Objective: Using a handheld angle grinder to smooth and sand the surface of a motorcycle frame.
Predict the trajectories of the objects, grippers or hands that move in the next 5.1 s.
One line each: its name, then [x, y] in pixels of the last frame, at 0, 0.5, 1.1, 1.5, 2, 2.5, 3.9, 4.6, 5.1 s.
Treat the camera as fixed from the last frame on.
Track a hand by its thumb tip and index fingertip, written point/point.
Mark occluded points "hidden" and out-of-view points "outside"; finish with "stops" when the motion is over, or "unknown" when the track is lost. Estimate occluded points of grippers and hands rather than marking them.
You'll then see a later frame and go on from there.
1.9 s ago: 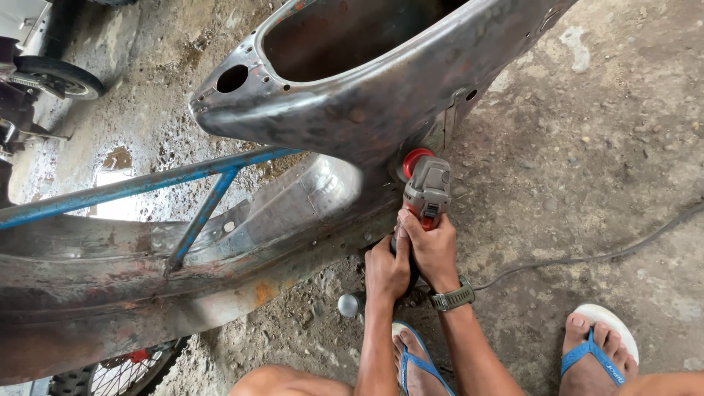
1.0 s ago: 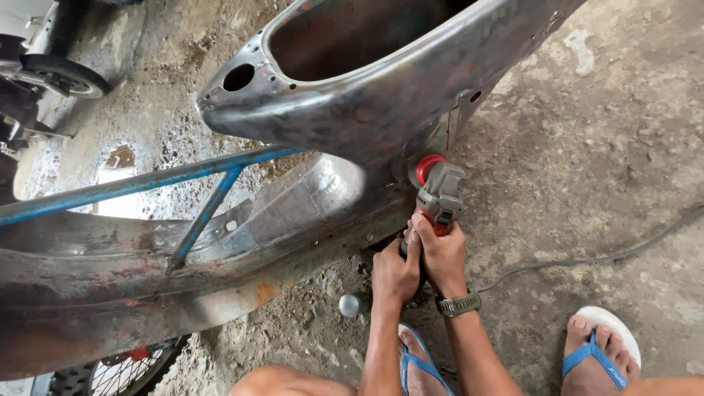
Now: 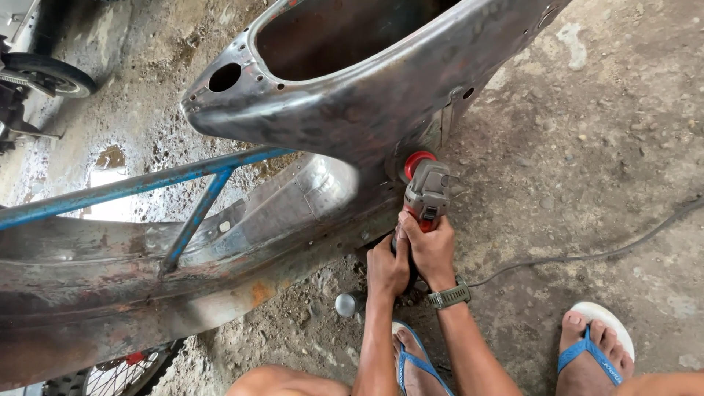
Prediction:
red and grey angle grinder: [425, 202] [421, 204] [420, 204] [419, 204] [418, 205] [418, 206] [444, 205] [467, 200] [479, 197]
left hand: [397, 230]/[404, 246] [393, 230]/[402, 249] [392, 228]/[401, 249] [390, 229]/[401, 250] [392, 230]/[399, 252] [391, 232]/[399, 253] [420, 234]/[418, 256] [447, 230]/[438, 251] [468, 228]/[449, 249]
right hand: [398, 213]/[411, 214] [392, 215]/[409, 211] [385, 216]/[404, 209] [389, 216]/[408, 210] [390, 216]/[409, 210] [386, 216]/[405, 210] [415, 214]/[425, 216] [449, 206]/[452, 209] [468, 202]/[468, 206]

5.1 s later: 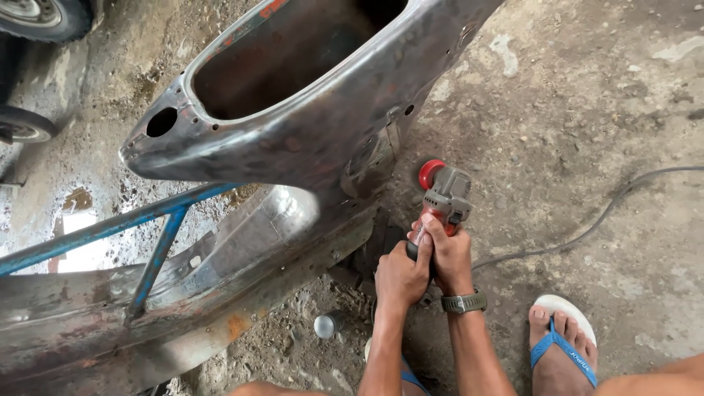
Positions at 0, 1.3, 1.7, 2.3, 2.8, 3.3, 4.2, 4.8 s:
red and grey angle grinder: [439, 208] [410, 206] [411, 202] [416, 199] [414, 193] [413, 189] stops
left hand: [430, 240]/[418, 260] [415, 242]/[388, 266] [416, 235]/[388, 260] [419, 233]/[387, 254] [416, 228]/[385, 250] [415, 227]/[385, 248] stops
right hand: [428, 214]/[430, 217] [410, 219]/[397, 214] [411, 211]/[398, 207] [416, 208]/[402, 205] [413, 203]/[400, 201] [412, 201]/[397, 202] stops

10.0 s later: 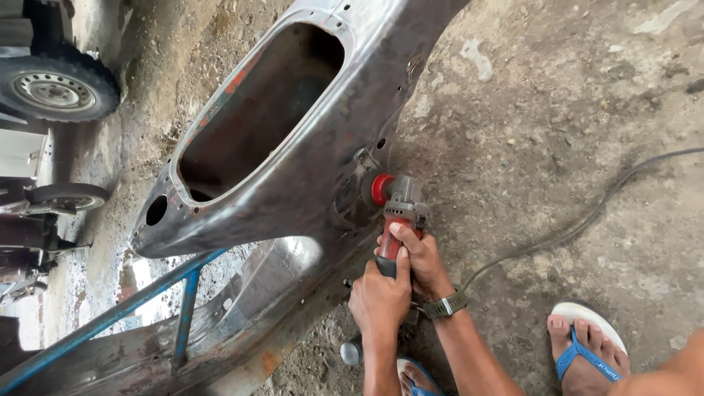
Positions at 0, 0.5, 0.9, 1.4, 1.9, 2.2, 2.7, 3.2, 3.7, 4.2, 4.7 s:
red and grey angle grinder: [401, 215] [410, 225] [413, 232] [413, 230] [415, 225] [417, 221] [419, 212] [418, 206] [418, 202] stops
left hand: [405, 254]/[385, 282] [414, 266]/[393, 288] [418, 268]/[397, 293] [417, 264]/[400, 290] [409, 259]/[405, 280] [410, 253]/[410, 272] [404, 242]/[408, 262] [403, 236]/[408, 255] [403, 233]/[408, 254] [404, 229]/[408, 251] [403, 226]/[407, 249]
right hand: [397, 231]/[387, 232] [408, 242]/[397, 244] [412, 245]/[401, 245] [409, 242]/[401, 245] [404, 241]/[402, 238] [395, 232]/[399, 236] [389, 225]/[400, 225] [388, 217]/[400, 221] [391, 215]/[403, 217] [391, 213]/[403, 217] [393, 209]/[401, 214]

